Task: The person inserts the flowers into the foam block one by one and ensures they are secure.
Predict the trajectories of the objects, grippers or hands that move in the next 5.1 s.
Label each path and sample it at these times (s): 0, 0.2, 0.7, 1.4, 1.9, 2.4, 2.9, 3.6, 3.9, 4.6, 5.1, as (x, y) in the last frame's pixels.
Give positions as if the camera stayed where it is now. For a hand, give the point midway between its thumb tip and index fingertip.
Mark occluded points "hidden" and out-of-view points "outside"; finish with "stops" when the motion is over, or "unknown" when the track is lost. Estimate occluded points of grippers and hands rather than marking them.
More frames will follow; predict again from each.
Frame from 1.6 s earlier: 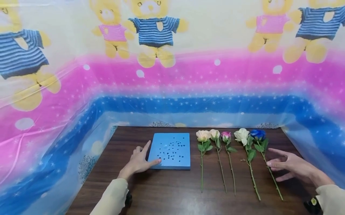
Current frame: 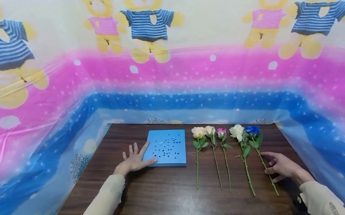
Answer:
blue rose: (259, 154) (260, 154) (263, 153) (265, 145) (262, 134) (254, 121) (240, 114) (221, 108) (210, 107) (185, 105) (167, 107)
right hand: (254, 159) (255, 158) (257, 158) (255, 150) (251, 140) (245, 128) (232, 122) (214, 116) (204, 115) (181, 113) (165, 114)

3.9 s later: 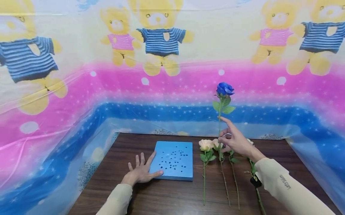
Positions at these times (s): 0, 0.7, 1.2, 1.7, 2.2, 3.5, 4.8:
blue rose: (219, 118) (194, 115) (177, 117) (167, 117) (162, 119) (159, 124) (157, 122)
right hand: (213, 126) (189, 123) (173, 124) (163, 125) (159, 126) (155, 130) (183, 121)

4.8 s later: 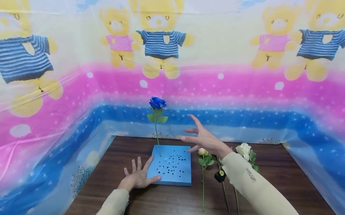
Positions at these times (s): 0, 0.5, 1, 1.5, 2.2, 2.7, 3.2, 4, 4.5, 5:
large white rose: (251, 173) (251, 173) (251, 173) (251, 173) (251, 173) (253, 177) (251, 178) (254, 174) (252, 169) (255, 164)
right hand: (182, 124) (211, 126) (227, 128) (242, 137) (246, 164) (245, 173) (244, 173) (248, 170) (246, 167) (247, 163)

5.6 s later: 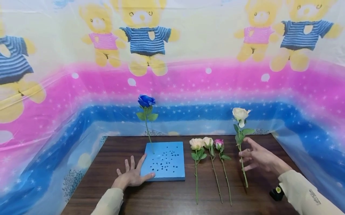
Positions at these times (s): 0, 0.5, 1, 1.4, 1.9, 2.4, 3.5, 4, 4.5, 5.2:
large white rose: (240, 146) (232, 136) (218, 127) (203, 121) (191, 115) (178, 117) (165, 122) (163, 123) stops
right hand: (232, 146) (226, 135) (211, 128) (197, 121) (185, 118) (174, 118) (161, 124) (159, 124) (157, 131) (158, 132)

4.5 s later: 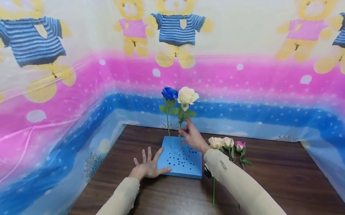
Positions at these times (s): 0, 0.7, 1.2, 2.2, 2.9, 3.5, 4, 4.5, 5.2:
right hand: (176, 125) (178, 127) (183, 129) (220, 124) (243, 135) (247, 147) (243, 163) (242, 167) (242, 168)

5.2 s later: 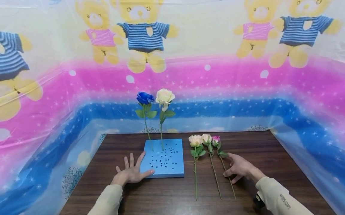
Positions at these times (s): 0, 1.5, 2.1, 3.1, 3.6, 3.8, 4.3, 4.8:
pink rose: (224, 165) (227, 150) (226, 135) (202, 122) (192, 122) (188, 121) (181, 120) (178, 120)
right hand: (220, 161) (220, 147) (220, 133) (197, 123) (187, 122) (184, 122) (176, 125) (173, 127)

